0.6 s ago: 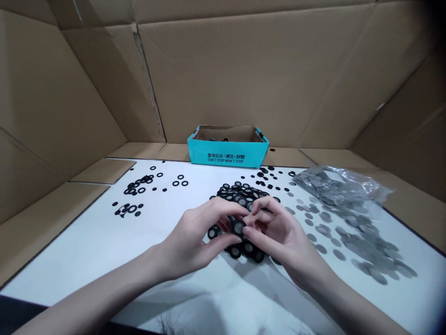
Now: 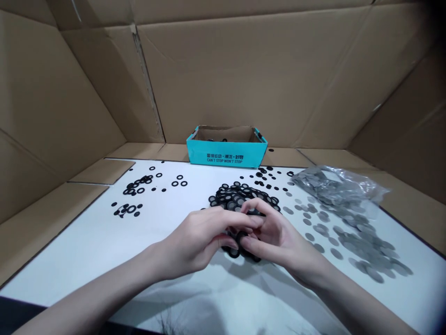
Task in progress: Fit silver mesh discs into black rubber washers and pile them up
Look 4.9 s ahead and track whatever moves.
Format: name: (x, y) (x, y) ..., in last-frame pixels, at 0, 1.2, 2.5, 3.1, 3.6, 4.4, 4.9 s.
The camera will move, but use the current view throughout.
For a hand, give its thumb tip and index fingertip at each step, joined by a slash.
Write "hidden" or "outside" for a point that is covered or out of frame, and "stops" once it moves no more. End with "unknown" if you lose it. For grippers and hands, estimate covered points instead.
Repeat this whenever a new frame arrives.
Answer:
left hand: (232, 236)/(255, 228) (226, 238)/(259, 240) (222, 236)/(262, 232) (200, 198)/(210, 176) (174, 171)/(177, 160) (173, 187)/(178, 181) (175, 188)/(176, 186)
right hand: (241, 238)/(243, 218) (237, 241)/(243, 215) (237, 238)/(242, 211) (264, 197)/(263, 196) (284, 186)/(279, 187) (325, 220)/(323, 219) (320, 224)/(319, 220)

